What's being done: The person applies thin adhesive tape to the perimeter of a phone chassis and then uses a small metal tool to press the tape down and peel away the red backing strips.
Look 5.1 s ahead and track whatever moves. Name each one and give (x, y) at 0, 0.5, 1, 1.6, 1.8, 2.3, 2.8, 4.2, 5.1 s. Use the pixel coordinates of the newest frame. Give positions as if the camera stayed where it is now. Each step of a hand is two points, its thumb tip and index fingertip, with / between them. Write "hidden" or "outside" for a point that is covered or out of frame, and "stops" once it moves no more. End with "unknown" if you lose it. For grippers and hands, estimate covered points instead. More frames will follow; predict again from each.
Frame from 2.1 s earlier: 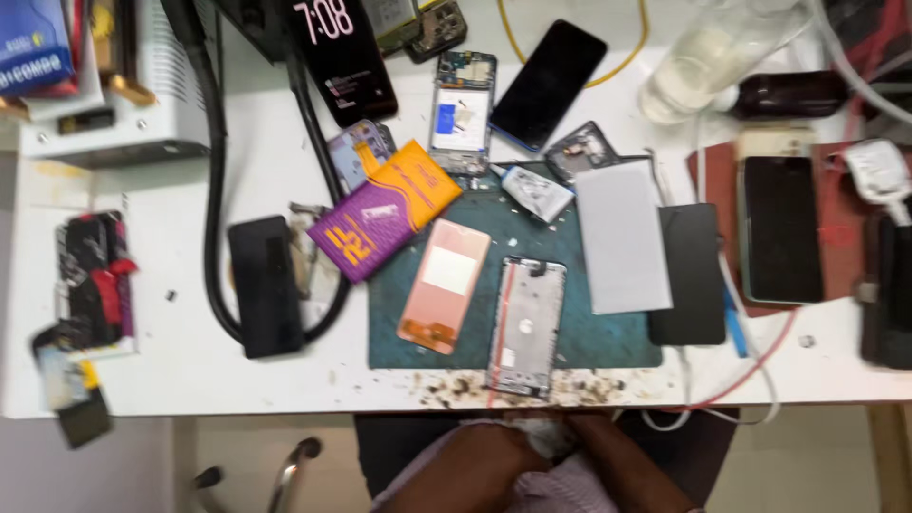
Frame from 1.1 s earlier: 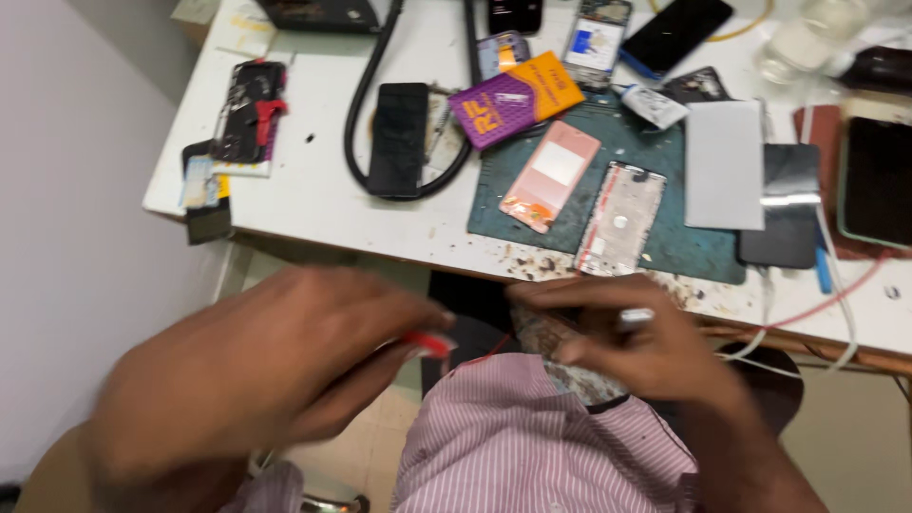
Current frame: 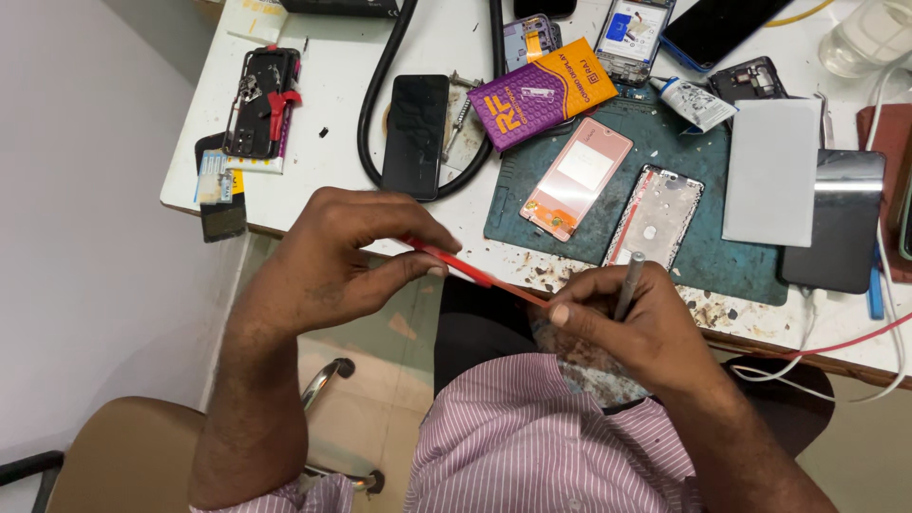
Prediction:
red adhesive tape roll: (449, 261) (471, 259) (483, 263) (484, 275) (481, 276) (491, 260) (485, 266) (521, 229) (530, 248)
silver craft knife: (628, 286) (609, 278) (606, 279) (610, 280) (617, 282) (640, 287) (631, 296) (642, 246) (630, 249)
left hand: (441, 265)/(449, 243) (467, 272)/(483, 236) (485, 275)/(493, 234) (479, 287)/(484, 259) (451, 277)/(458, 255) (445, 254)/(453, 235) (440, 259)/(447, 239) (479, 211)/(489, 205) (534, 255)/(543, 238)
right hand: (556, 315)/(553, 318) (544, 299)/(548, 318) (546, 295)/(545, 312) (548, 300)/(548, 314) (557, 300)/(560, 320) (574, 308)/(580, 329) (569, 316)/(581, 341) (567, 265)/(562, 256) (591, 268)/(588, 269)

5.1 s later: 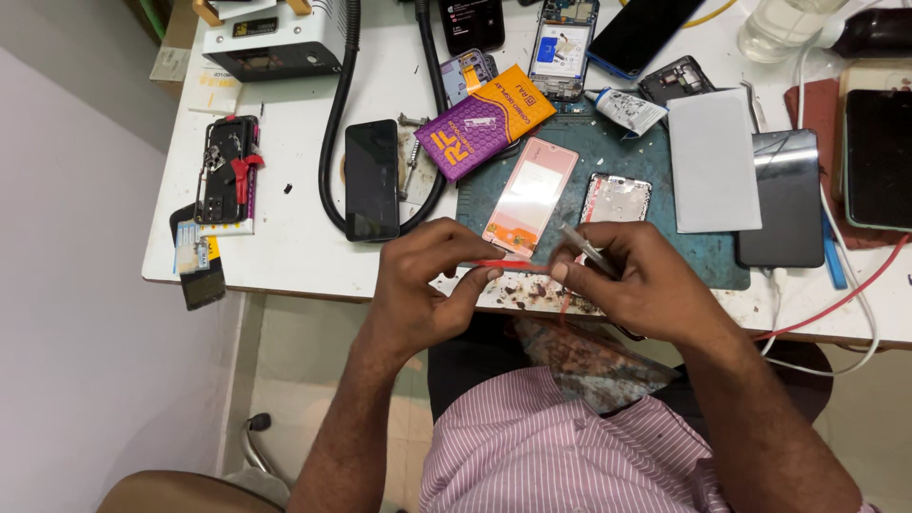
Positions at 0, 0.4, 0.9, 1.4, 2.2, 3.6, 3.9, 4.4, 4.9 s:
red adhesive tape roll: (492, 264) (488, 265) (484, 266) (480, 269) (485, 289) (494, 282) (493, 284) (502, 287) (500, 294)
silver craft knife: (589, 251) (584, 252) (583, 256) (591, 257) (569, 271) (588, 268) (592, 269) (605, 265) (620, 261)
left hand: (494, 270)/(498, 253) (497, 277)/(493, 258) (494, 278)/(486, 260) (454, 273)/(451, 261) (514, 302)/(514, 276) (503, 291)/(510, 274) (506, 291)/(506, 274) (516, 298)/(511, 279) (483, 306)/(472, 282)
right hand: (554, 274)/(554, 276) (543, 274)/(550, 284) (536, 271)/(545, 287) (546, 280)/(553, 291) (526, 282)/(523, 282) (541, 282)/(554, 294) (542, 288)/(552, 296) (555, 293)/(562, 291) (571, 310)/(572, 299)

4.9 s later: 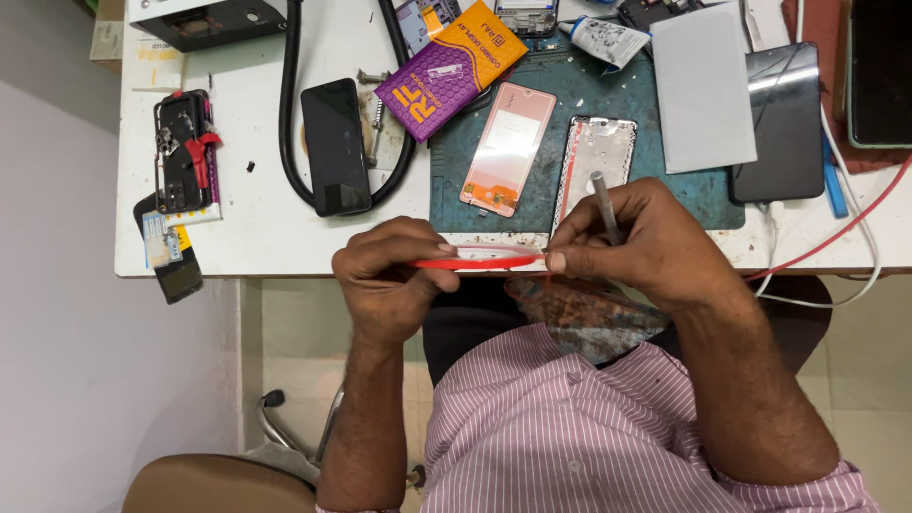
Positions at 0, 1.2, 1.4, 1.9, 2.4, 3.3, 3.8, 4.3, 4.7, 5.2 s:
red adhesive tape roll: (477, 258) (472, 265) (469, 269) (483, 296) (461, 251) (452, 266) (445, 257) (457, 256) (454, 235) (467, 237)
silver craft knife: (606, 208) (596, 212) (592, 225) (537, 234) (575, 228) (576, 240) (582, 236) (582, 227) (560, 233) (589, 220)
left hand: (459, 274)/(445, 250) (433, 291)/(440, 258) (414, 291)/(428, 265) (497, 287)/(495, 233) (473, 270)/(461, 247) (412, 279)/(410, 256) (391, 266)/(392, 247) (391, 260)/(403, 242) (399, 225)/(407, 173) (465, 243)/(470, 227)
right hand: (556, 267)/(557, 254) (545, 273)/(551, 257) (540, 283)/(540, 260) (504, 262)/(504, 262) (529, 257)/(532, 262) (529, 272)/(545, 281) (537, 269)/(557, 283) (532, 264)/(534, 252) (517, 263)/(505, 261) (533, 242)/(534, 239)

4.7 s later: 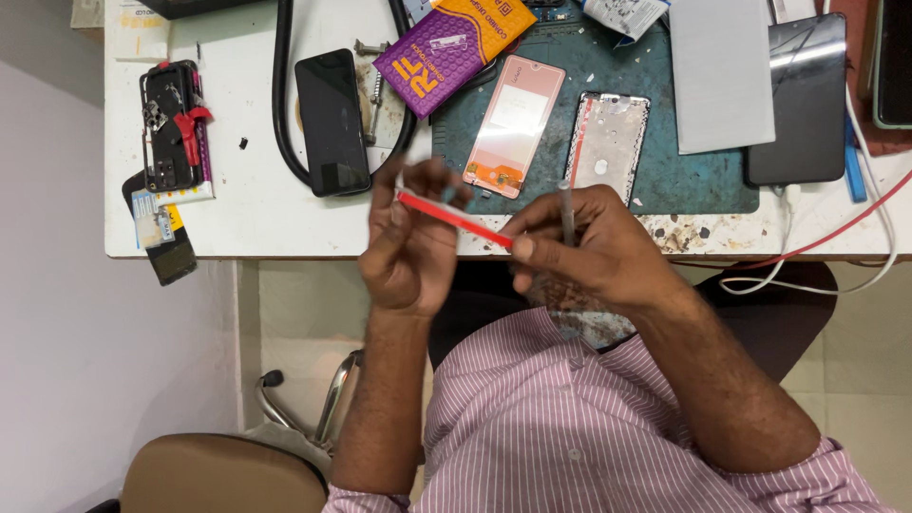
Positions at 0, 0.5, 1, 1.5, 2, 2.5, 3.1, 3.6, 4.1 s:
red adhesive tape roll: (455, 218) (469, 220) (462, 221) (461, 220) (456, 209) (465, 226) (466, 231) (474, 239) (475, 248)
silver craft knife: (567, 217) (598, 203) (610, 209) (607, 218) (608, 215) (614, 206) (600, 212) (600, 219) (591, 225)
left hand: (397, 207)/(406, 151) (467, 226)/(472, 210) (467, 235)/(465, 216) (469, 229)/(461, 211) (468, 222)/(464, 204) (476, 242)/(470, 225) (472, 244)/(466, 226) (479, 253)/(469, 235) (483, 258)/(467, 238)
right hand: (521, 247)/(508, 245) (537, 226)/(539, 222) (558, 235)/(573, 248) (553, 247)/(560, 247) (555, 242)/(565, 249) (562, 229)/(574, 244) (552, 234)/(564, 251) (549, 242)/(555, 251) (543, 243)/(548, 254)

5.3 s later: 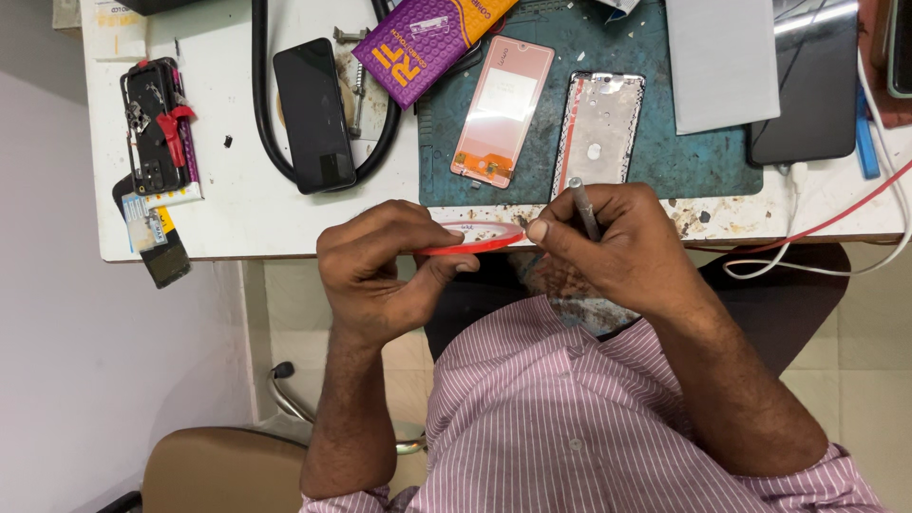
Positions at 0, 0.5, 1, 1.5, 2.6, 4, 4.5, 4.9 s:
red adhesive tape roll: (466, 238) (462, 239) (465, 236) (465, 249) (455, 237) (540, 312) (552, 298) (555, 292)
silver craft knife: (586, 211) (589, 217) (582, 216) (581, 224) (574, 201) (651, 190) (652, 194) (649, 201)
left hand: (468, 256)/(451, 237) (465, 251)/(446, 233) (468, 247)/(446, 231) (474, 275)/(452, 255) (421, 256)/(408, 224) (560, 250)/(544, 242) (555, 244)/(551, 243) (555, 243)/(547, 246)
right hand: (536, 229)/(543, 240) (536, 234)/(541, 247) (533, 232)/(537, 245) (533, 242)/(535, 252) (521, 233)/(521, 232) (598, 201)/(608, 187) stops

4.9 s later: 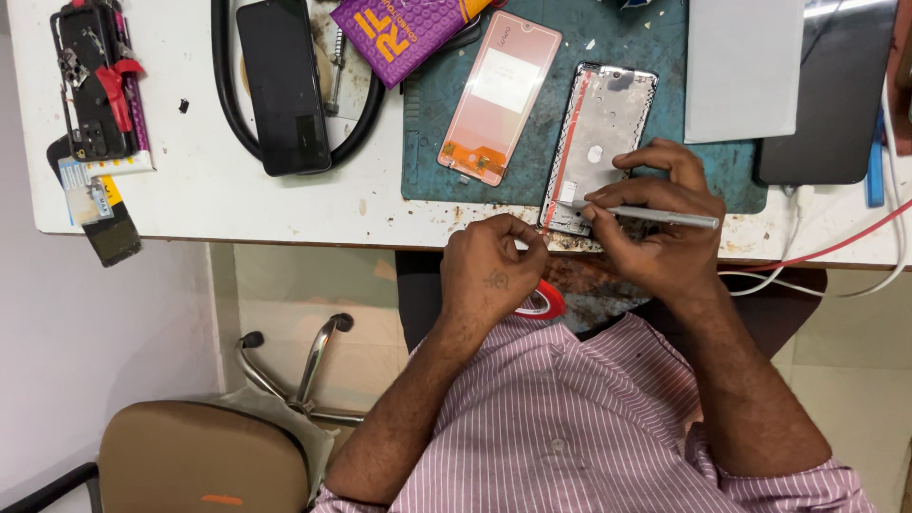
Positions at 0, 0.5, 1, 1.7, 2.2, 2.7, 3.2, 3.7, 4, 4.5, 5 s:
red adhesive tape roll: (534, 298) (536, 298) (537, 303) (566, 329) (564, 360) (573, 393) (578, 395) (590, 405) stops
silver craft knife: (644, 214) (654, 215) (654, 219) (707, 216) (692, 204) (729, 52) (681, 86) (667, 74) (673, 48) (680, 73) (677, 132)
left hand: (539, 246)/(530, 247) (542, 249)/(533, 251) (545, 257)/(535, 254) (569, 282)/(560, 275) (596, 306)/(584, 239) (602, 309)/(618, 326) (601, 322)/(617, 345) (623, 329)/(636, 356) (621, 331)/(635, 358) (613, 326)/(583, 374) (614, 316)/(638, 367)
right hand: (590, 213)/(599, 200) (598, 208)/(607, 200) (597, 211)/(608, 203) (641, 209)/(652, 199) (617, 235)/(639, 208) (649, 72)/(680, 54) (633, 84)/(656, 74) (632, 89)/(644, 73) (628, 89)/(667, 32) (622, 134)/(671, 66) (611, 196)/(659, 129)

